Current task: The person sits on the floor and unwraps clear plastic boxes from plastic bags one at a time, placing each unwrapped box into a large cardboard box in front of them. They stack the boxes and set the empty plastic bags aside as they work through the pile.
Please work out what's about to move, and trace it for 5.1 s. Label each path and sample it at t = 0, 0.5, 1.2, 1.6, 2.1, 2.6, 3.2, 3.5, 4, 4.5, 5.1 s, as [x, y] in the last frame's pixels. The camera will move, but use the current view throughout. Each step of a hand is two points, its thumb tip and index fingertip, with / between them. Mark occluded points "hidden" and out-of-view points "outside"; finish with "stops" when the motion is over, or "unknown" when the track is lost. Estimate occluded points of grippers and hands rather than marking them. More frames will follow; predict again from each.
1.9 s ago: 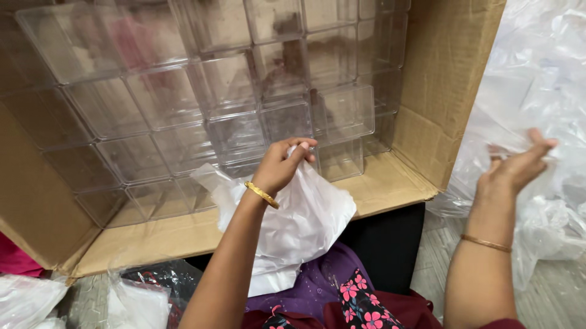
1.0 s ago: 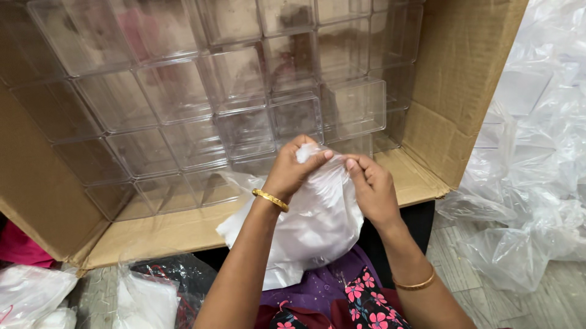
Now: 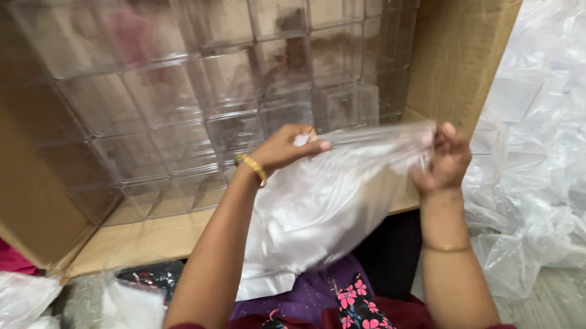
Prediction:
bunch of plastic bags: [298, 215] [264, 177] [268, 187] [305, 173] [300, 173] [303, 182] [290, 198] [276, 196] [273, 214] [250, 200] [294, 217]
clear plastic box: [348, 110] [358, 120] [361, 153] [470, 96] [510, 131] [511, 140] [511, 140] hidden hidden hidden hidden
clear plastic bag: [366, 169] [360, 147] [361, 162] [470, 92] [510, 126] [511, 140] [511, 140] hidden hidden hidden hidden
clear plastic box: [287, 114] [287, 114] [287, 114] [287, 114] [287, 114] [287, 114] [287, 114] [287, 126] [305, 162] [314, 236] [550, 90]
clear plastic bag: hidden hidden hidden hidden hidden hidden [313, 154] [293, 156] [305, 171] [309, 231] [550, 90]
left hand: [328, 146]/[310, 152] [323, 102]/[320, 88] [324, 98]/[322, 101] [309, 100]/[302, 90] [308, 119]/[313, 114] [317, 123]/[320, 123] [280, 131]/[266, 136] [261, 130]/[263, 110] [272, 136]/[278, 138] [308, 138]/[308, 141] [310, 152]/[319, 148]
right hand: [441, 135]/[424, 135] [395, 105]/[387, 95] [383, 119]/[359, 122] [526, 133]/[502, 100] [506, 104]/[506, 106] [330, 141]/[325, 121] [358, 114]/[355, 115] [320, 117]/[303, 98] [330, 131]/[324, 132] [334, 169]/[308, 183] outside/[580, 97]

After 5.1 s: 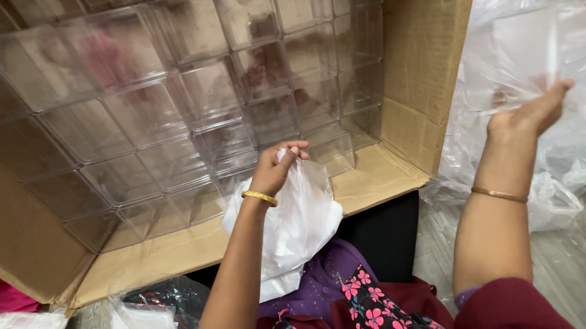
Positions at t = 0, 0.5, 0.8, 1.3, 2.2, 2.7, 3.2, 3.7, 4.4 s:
bunch of plastic bags: [291, 215] [292, 213] [286, 223] [280, 238] [269, 230] [229, 211] [286, 214] [283, 196] [274, 227]
clear plastic box: [522, 59] [514, 100] hidden hidden hidden hidden hidden hidden hidden
clear plastic bag: [522, 59] [512, 102] [512, 102] hidden hidden hidden hidden hidden hidden
clear plastic box: [330, 154] [330, 154] [330, 154] [330, 154] [299, 164] [306, 212] [535, 32] hidden hidden
clear plastic bag: hidden hidden [308, 195] [332, 191] [302, 177] [306, 206] [531, 32] hidden hidden
left hand: [299, 148]/[307, 143] [294, 132]/[310, 138] [306, 157]/[310, 154] [297, 159]/[294, 174] [266, 138]/[269, 139] [286, 119]/[284, 125] [297, 144]/[302, 135] [278, 120]/[290, 126] [232, 136]/[247, 149]
right hand: [577, 76]/[552, 62] [313, 176]/[309, 154] [325, 169]/[322, 166] [390, 155]/[378, 165] [320, 130]/[313, 131] [306, 163]/[284, 171] outside/[577, 30] [390, 76]/[399, 56] [294, 136]/[288, 150]

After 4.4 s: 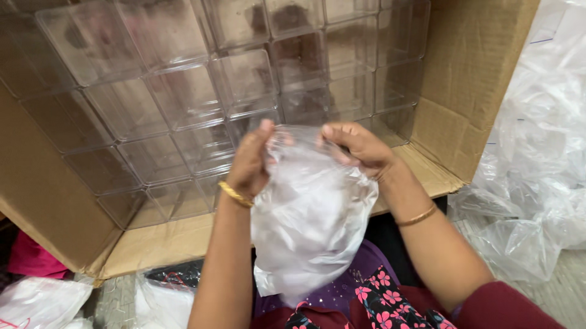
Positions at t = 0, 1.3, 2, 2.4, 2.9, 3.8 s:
bunch of plastic bags: [302, 219] [236, 185] [282, 191] [284, 189] [284, 196] [250, 202]
clear plastic box: [245, 80] [275, 125] [440, 93] outside hidden hidden
clear plastic bag: [307, 169] [275, 139] [436, 78] outside hidden hidden
clear plastic bag: hidden hidden hidden hidden [308, 170] [267, 162]
left hand: [267, 124]/[280, 139] [239, 94]/[245, 94] [308, 114]/[309, 107] [301, 129]/[309, 123] [296, 133]/[301, 126] [228, 133]/[230, 111]
right hand: [329, 129]/[321, 142] [305, 91]/[296, 95] [531, 58]/[489, 42] outside [307, 144]/[305, 136] [291, 109]/[277, 100]

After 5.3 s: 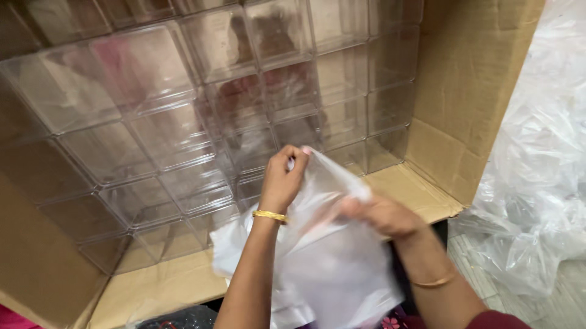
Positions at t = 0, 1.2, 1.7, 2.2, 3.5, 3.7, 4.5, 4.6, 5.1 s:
bunch of plastic bags: [243, 247] [288, 255] [293, 253] [270, 272] [280, 265] [272, 270] [268, 271] [264, 272] [209, 245]
clear plastic box: [339, 265] [554, 54] hidden hidden hidden hidden hidden hidden hidden
clear plastic bag: [334, 247] [554, 55] [562, 33] hidden hidden hidden hidden hidden hidden
clear plastic box: hidden [307, 176] [307, 176] [307, 176] [307, 176] [307, 176] [302, 196] [287, 196] [302, 241]
clear plastic bag: hidden hidden hidden hidden [293, 233] [307, 237] [304, 218] [289, 219] [298, 232]
left hand: [309, 148]/[303, 161] [318, 189]/[324, 186] [320, 188]/[326, 186] [255, 192]/[272, 182] [273, 203]/[280, 214] [259, 204]/[257, 218] [270, 182]/[272, 178] [251, 181]/[253, 180] [262, 148]/[265, 154]
right hand: [343, 207]/[326, 209] [437, 82]/[468, 48] [513, 40]/[574, 16] [560, 89]/[558, 69] [310, 194]/[305, 197] [352, 203]/[341, 214] [336, 167]/[326, 165] [314, 164]/[305, 163] [311, 182]/[281, 195]

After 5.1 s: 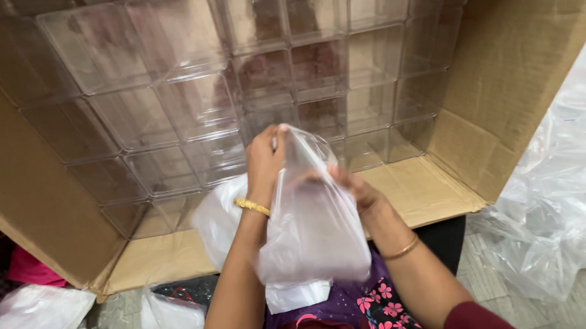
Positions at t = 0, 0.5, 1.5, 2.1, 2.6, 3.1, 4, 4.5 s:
bunch of plastic bags: [224, 219] [284, 199] [279, 224] [290, 221] [278, 230] [272, 222] [135, 159] [182, 198]
clear plastic box: [316, 224] [582, 81] hidden hidden hidden hidden hidden hidden
clear plastic bag: [313, 215] [574, 86] hidden hidden hidden hidden hidden hidden
clear plastic box: [179, 38] [179, 38] [179, 38] [179, 38] [179, 38] [179, 38] [178, 42] [227, 119]
clear plastic bag: hidden hidden hidden hidden [290, 180] [280, 187] [185, 75] [229, 133]
left hand: [283, 128]/[284, 135] [279, 143]/[272, 120] [291, 148]/[290, 148] [272, 137]/[286, 143] [262, 153]/[274, 158] [255, 160]/[263, 157] [125, 17]/[127, 9] [181, 94]/[185, 95]
right hand: [332, 166]/[299, 177] outside [304, 188]/[306, 148] [295, 173]/[286, 155] [308, 126]/[300, 130] [282, 153]/[280, 151] [233, 11]/outside [260, 75]/[247, 85]

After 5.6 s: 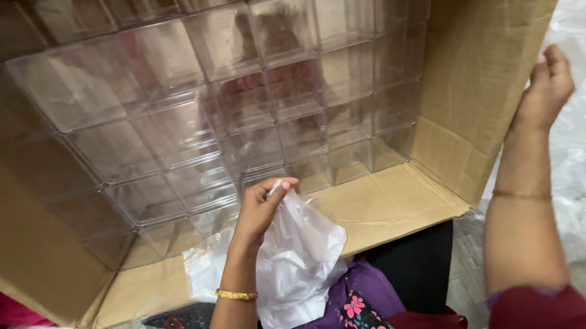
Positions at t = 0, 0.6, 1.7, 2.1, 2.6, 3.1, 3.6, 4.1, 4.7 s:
bunch of plastic bags: [284, 256] [273, 259] [266, 272] [260, 275] [235, 261] [215, 266] [295, 260] [292, 251] [290, 255]
clear plastic box: [266, 183] [266, 183] [268, 197] [286, 218] [244, 200] [306, 289] hidden hidden hidden
clear plastic bag: hidden [296, 232] [280, 234] [288, 241] [253, 221] [307, 276] [576, 70] hidden hidden
left hand: [286, 186]/[295, 184] [280, 195]/[283, 195] [246, 214]/[247, 190] [252, 212]/[256, 198] [206, 191]/[208, 183] [287, 183]/[284, 202] [303, 191]/[311, 190] [280, 179]/[297, 185] [274, 195]/[279, 203]
right hand: [542, 54]/[551, 35] [301, 198]/[293, 197] [296, 185]/[281, 170] [313, 188]/[305, 183] [273, 166]/[264, 162] [323, 251]/[291, 253] outside/[580, 61] [373, 153]/[379, 121] [303, 193]/[296, 190]

